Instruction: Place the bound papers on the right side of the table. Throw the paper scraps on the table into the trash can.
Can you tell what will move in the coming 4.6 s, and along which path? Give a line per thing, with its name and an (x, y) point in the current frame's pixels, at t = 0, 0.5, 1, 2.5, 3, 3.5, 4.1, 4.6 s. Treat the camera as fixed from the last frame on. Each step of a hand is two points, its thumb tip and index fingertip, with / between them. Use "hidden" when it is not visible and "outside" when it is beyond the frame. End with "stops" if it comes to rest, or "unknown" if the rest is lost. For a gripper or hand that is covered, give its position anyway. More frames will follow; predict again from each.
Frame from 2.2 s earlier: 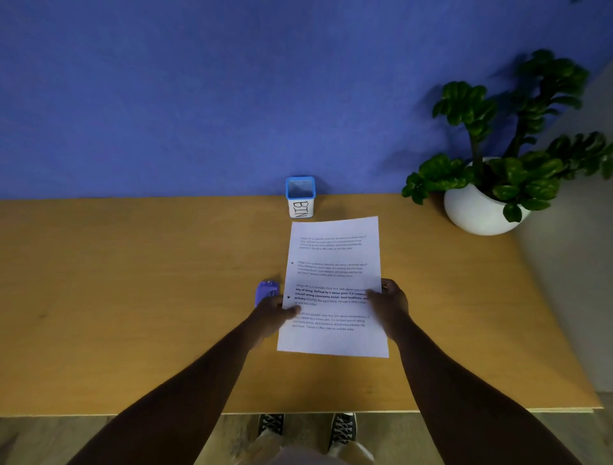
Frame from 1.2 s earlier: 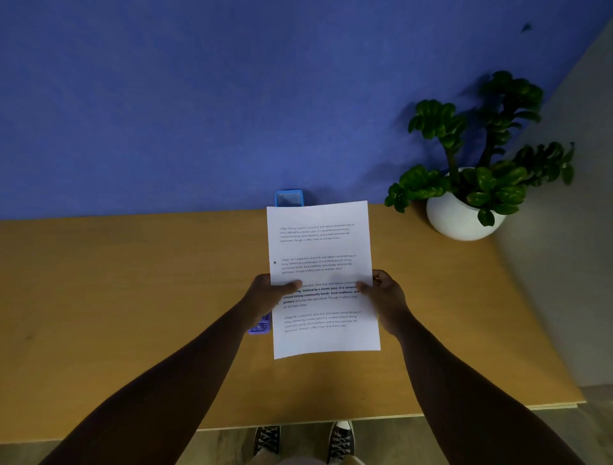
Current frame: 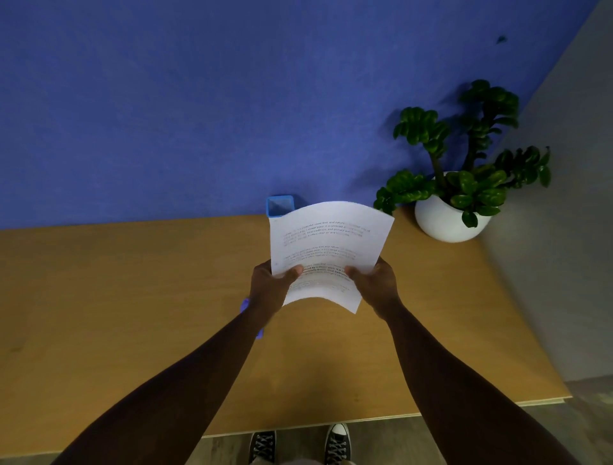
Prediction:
stack of printed white papers: (326, 254) (322, 272) (333, 298) (372, 253) stops
left hand: (302, 271)/(299, 260) (296, 283)/(291, 276) (300, 295)/(298, 289) (342, 245)/(337, 245) (340, 249)/(332, 248) (319, 263)/(317, 252) (273, 289)/(262, 267) (245, 309)/(233, 293)
right hand: (348, 269)/(353, 254) (356, 286)/(356, 273) (366, 290)/(366, 284) (413, 247)/(410, 241) (407, 250)/(409, 247) (377, 264)/(384, 253) (326, 295)/(335, 275) (297, 316)/(304, 293)

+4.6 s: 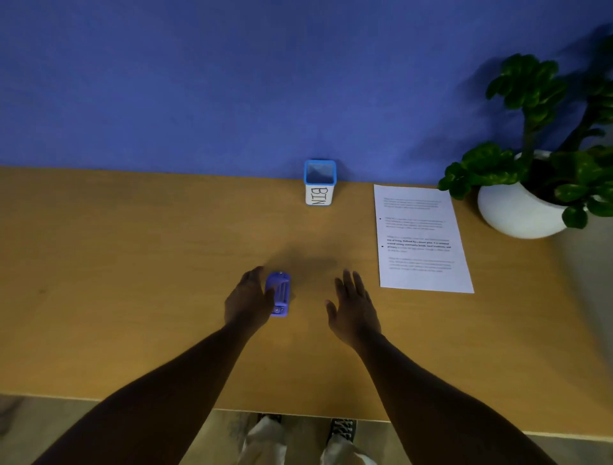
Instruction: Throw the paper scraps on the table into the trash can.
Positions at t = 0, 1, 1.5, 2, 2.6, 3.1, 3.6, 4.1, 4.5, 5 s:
purple hole punch: (279, 292) (272, 292) (259, 287) (219, 284) (201, 284) stops
left hand: (271, 285)/(260, 266) (267, 288)/(264, 293) (247, 280)/(246, 284) (205, 279)/(204, 282) (187, 276)/(185, 277) (192, 271)/(182, 266) (257, 302)/(260, 298) (265, 309)/(266, 303) (278, 316)/(275, 307) (277, 314)/(277, 311)
right hand: (327, 300)/(338, 275) (307, 311)/(318, 286) (306, 311)/(319, 284) (306, 311)/(319, 284) (306, 311)/(319, 284) (305, 309)/(317, 285) (288, 283)/(288, 275) (285, 277)/(285, 275) stops

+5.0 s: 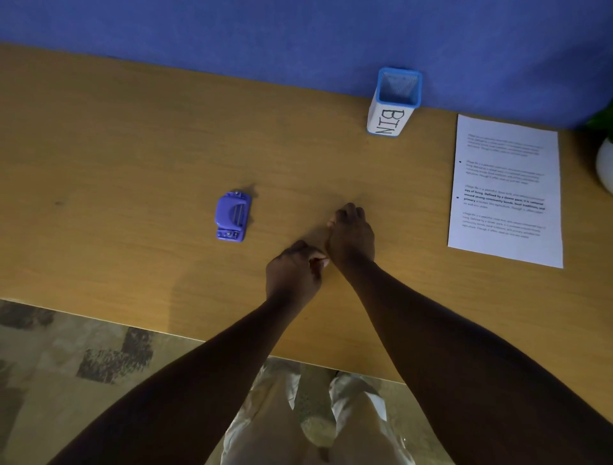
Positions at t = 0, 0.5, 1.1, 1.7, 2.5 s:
left hand: (323, 262)/(323, 259) (319, 254)/(316, 252) (351, 141)/(353, 141) (390, 71)/(390, 79) (397, 70)/(392, 51)
right hand: (334, 222)/(337, 217) (338, 224)/(342, 212) (396, 134)/(395, 133) (415, 76)/(410, 76) (416, 70)/(424, 55)

